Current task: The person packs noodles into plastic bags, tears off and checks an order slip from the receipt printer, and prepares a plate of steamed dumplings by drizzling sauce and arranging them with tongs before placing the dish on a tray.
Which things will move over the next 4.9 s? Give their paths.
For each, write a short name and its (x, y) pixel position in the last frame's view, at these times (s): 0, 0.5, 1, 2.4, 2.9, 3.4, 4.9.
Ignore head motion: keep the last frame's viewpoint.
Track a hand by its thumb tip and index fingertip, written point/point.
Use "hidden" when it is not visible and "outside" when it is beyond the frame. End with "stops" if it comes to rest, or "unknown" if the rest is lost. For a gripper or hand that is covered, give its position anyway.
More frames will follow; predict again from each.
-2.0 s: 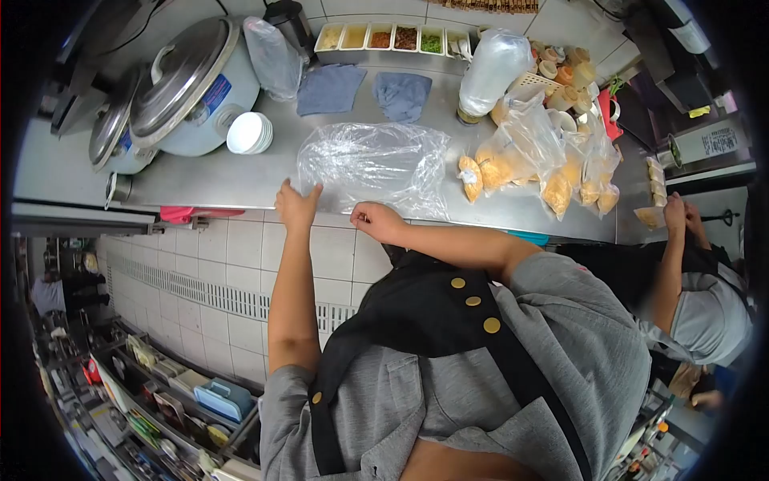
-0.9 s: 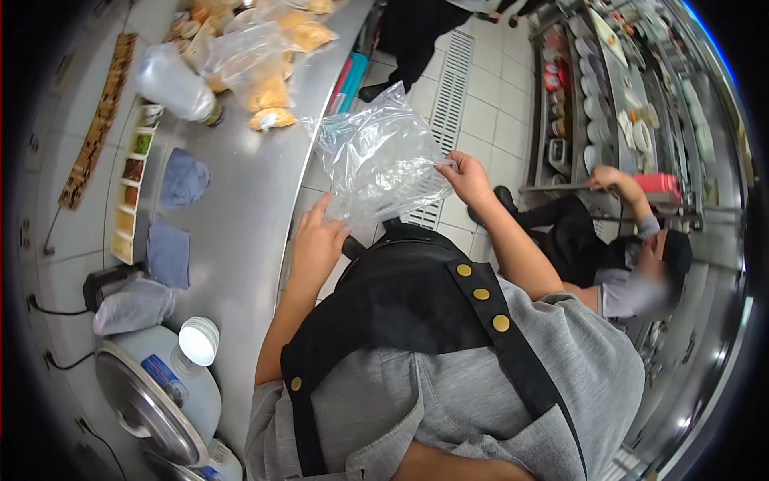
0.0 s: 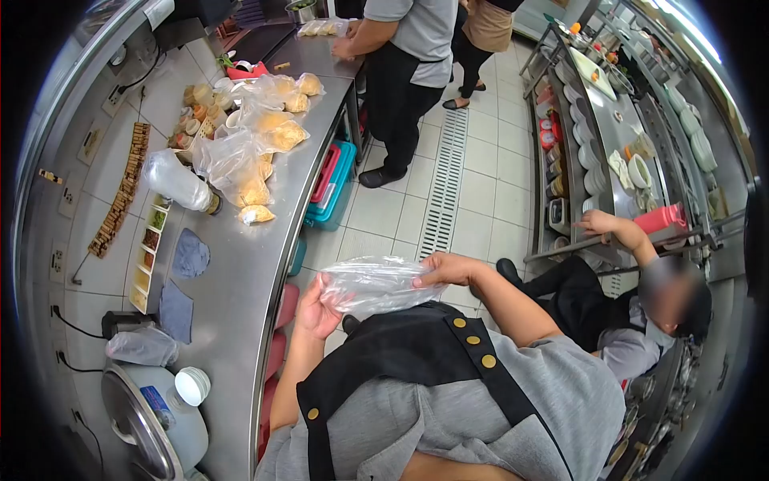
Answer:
large clear plastic bag: (375, 284) (359, 249) (291, 179) (284, 172) (283, 168) (285, 155) (323, 61)
small rolled noodle packet: (256, 214) (256, 214) (256, 214) (249, 210) (264, 199) (284, 192) hidden
left hand: (313, 275)/(331, 275) (312, 258)/(324, 252) (250, 207)/(260, 199) (249, 199)/(228, 191) (263, 186)/(247, 176) (289, 184)/(277, 179) (312, 62)/(311, 60)
right hand: (417, 286)/(411, 283) (396, 243)/(389, 236) (325, 143)/(315, 137) (307, 157)/(295, 152) (311, 160)/(288, 149) (315, 150)/(296, 141) (332, 71)/(332, 62)

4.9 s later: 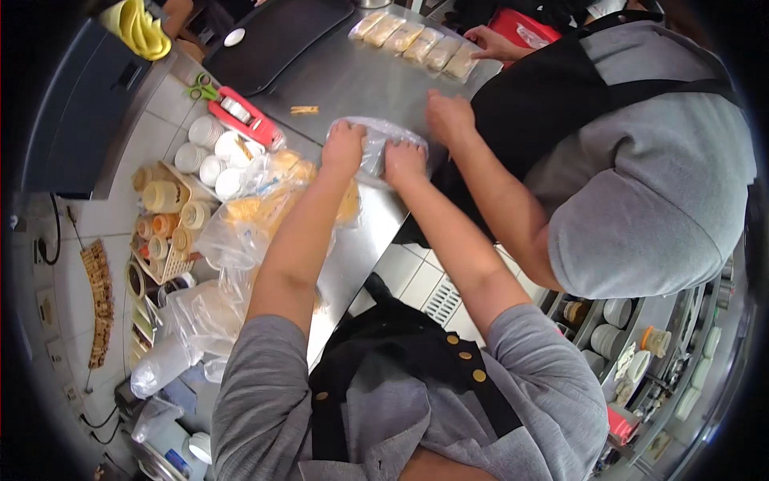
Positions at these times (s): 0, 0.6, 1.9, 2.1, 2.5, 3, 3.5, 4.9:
small bag of yellow noodles: (346, 202) (346, 202) (278, 333) (284, 337) (281, 328) (282, 302) (289, 305) (292, 300)
left hand: (357, 140)/(357, 132) (276, 314)/(276, 309) (259, 409)/(253, 404) (260, 413)/(259, 408) (275, 396)/(250, 384) (275, 351)/(266, 343) (278, 342)/(266, 332) (306, 339)/(297, 328)
right hand: (387, 170)/(393, 143) (280, 235)/(266, 229) (273, 362)/(269, 358) (284, 366)/(280, 364) (294, 370)/(293, 367) (296, 336)/(276, 308) (285, 322)/(274, 315) (295, 304)/(311, 305)

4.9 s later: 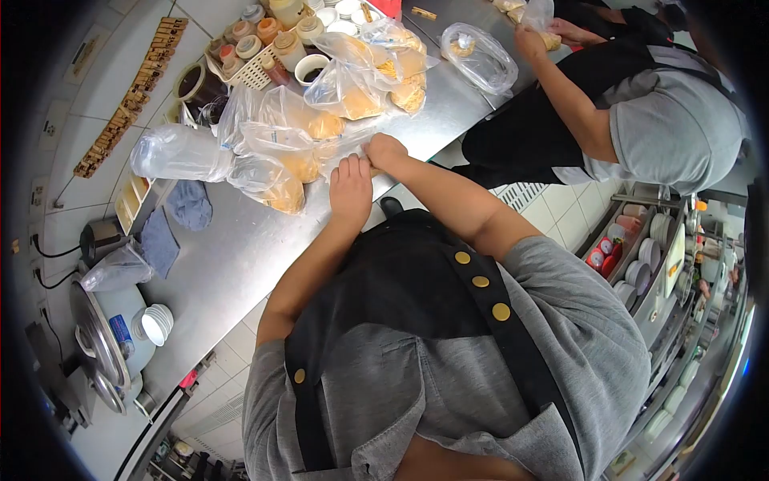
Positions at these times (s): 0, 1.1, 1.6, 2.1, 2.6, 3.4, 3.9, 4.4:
small bag of yellow noodles: (348, 156) (374, 152) (444, 111) (487, 34) (477, 37) (476, 57) stops
small bag of yellow noodles: (407, 94) (407, 94) hidden hidden hidden (412, 70) (418, 117) (379, 136)
left hand: (366, 179)/(365, 159) (376, 155)/(380, 131) (435, 113)/(424, 70) (488, 44)/(486, 27) (488, 53)/(490, 44) (356, 112)/(352, 101) (386, 106)/(396, 87) (345, 154)/(346, 144)
right hand: (362, 148)/(374, 158) (409, 142)/(387, 139) (459, 93)/(438, 85) (509, 50)/(484, 48) (510, 42)/(493, 44) (414, 45)/(412, 39) (424, 88)/(426, 82) (423, 165)/(413, 162)

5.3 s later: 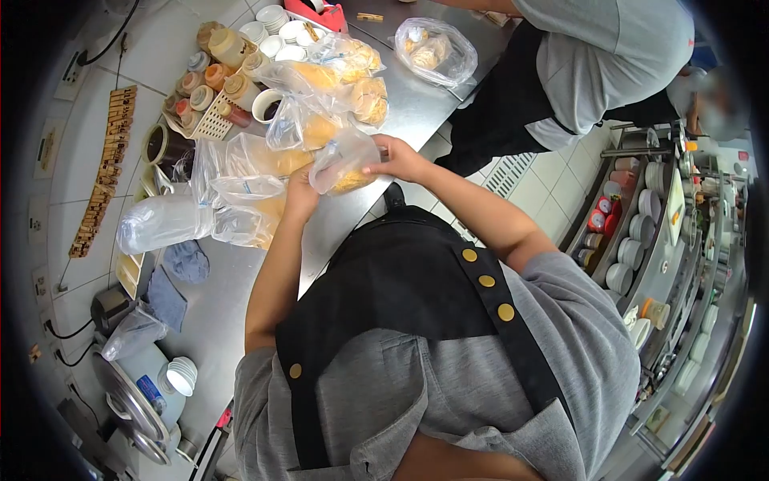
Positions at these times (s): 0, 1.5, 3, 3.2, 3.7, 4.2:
small bag of yellow noodles: (346, 165) (353, 166) (438, 54) (449, 36) (435, 51) (444, 60)
left hand: (337, 176)/(335, 165) (329, 162)/(331, 163) (451, 65)/(446, 55) (454, 44)/(443, 23) (456, 68)/(455, 51) (436, 60)/(432, 43)
right hand: (365, 165)/(359, 143) (373, 149)/(371, 165) (468, 45)/(461, 47) (455, 61)/(456, 64) (460, 76)/(472, 57) (446, 78)/(451, 52)

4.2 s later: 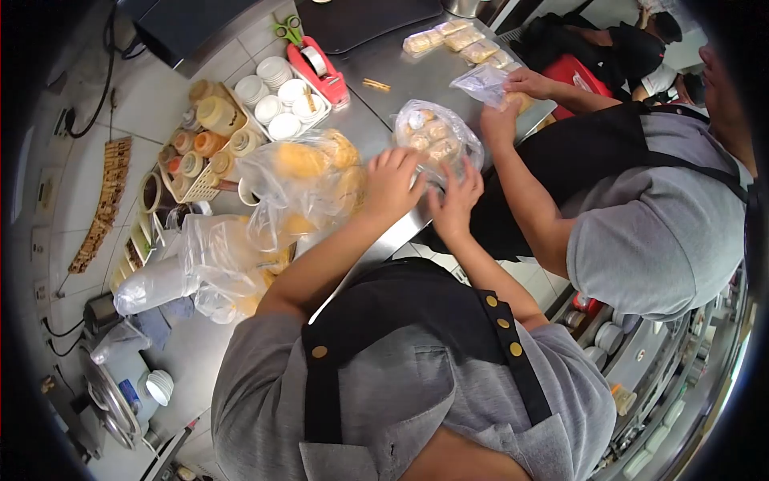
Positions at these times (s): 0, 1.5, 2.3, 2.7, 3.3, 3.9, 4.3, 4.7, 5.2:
small bag of yellow noodles: (348, 190) (309, 264) (310, 252) (326, 275) (330, 250) (326, 245) (322, 235) (367, 202) (417, 160)
left hand: (423, 177)/(423, 156) (276, 338)/(272, 326) (290, 282)/(294, 270) (299, 295)/(302, 288) (304, 294)/(294, 281) (319, 276)/(317, 257) (308, 266)/(324, 239) (368, 237)/(358, 211) (439, 179)/(438, 152)
right hand: (435, 190)/(445, 163) (329, 312)/(327, 307) (322, 282)/(306, 260) (334, 289)/(325, 286) (334, 255)/(337, 262) (350, 256)/(351, 249) (370, 263)/(345, 247) (380, 224)/(367, 212) (453, 163)/(456, 150)

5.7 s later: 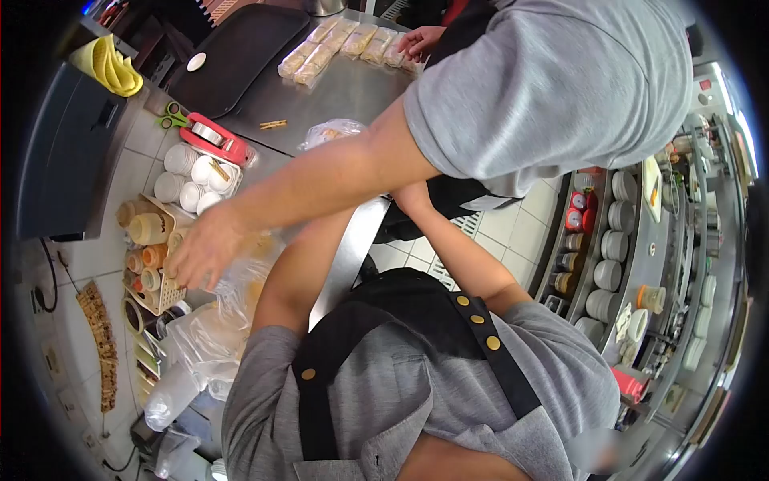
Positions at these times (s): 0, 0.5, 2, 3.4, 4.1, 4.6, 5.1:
large clear plastic bag: (333, 135) (323, 171) (326, 202) stops
white paper order slip: hidden hidden hidden (214, 431) (229, 423) (230, 444) hidden
left hand: (390, 161)/(373, 141) (391, 164)/(385, 145) (265, 394)/(254, 394) (234, 436)/(221, 438) (246, 431)/(228, 433) (241, 452)/(213, 443) unknown
right hand: (391, 173)/(397, 156) (218, 156)/(221, 152) unknown

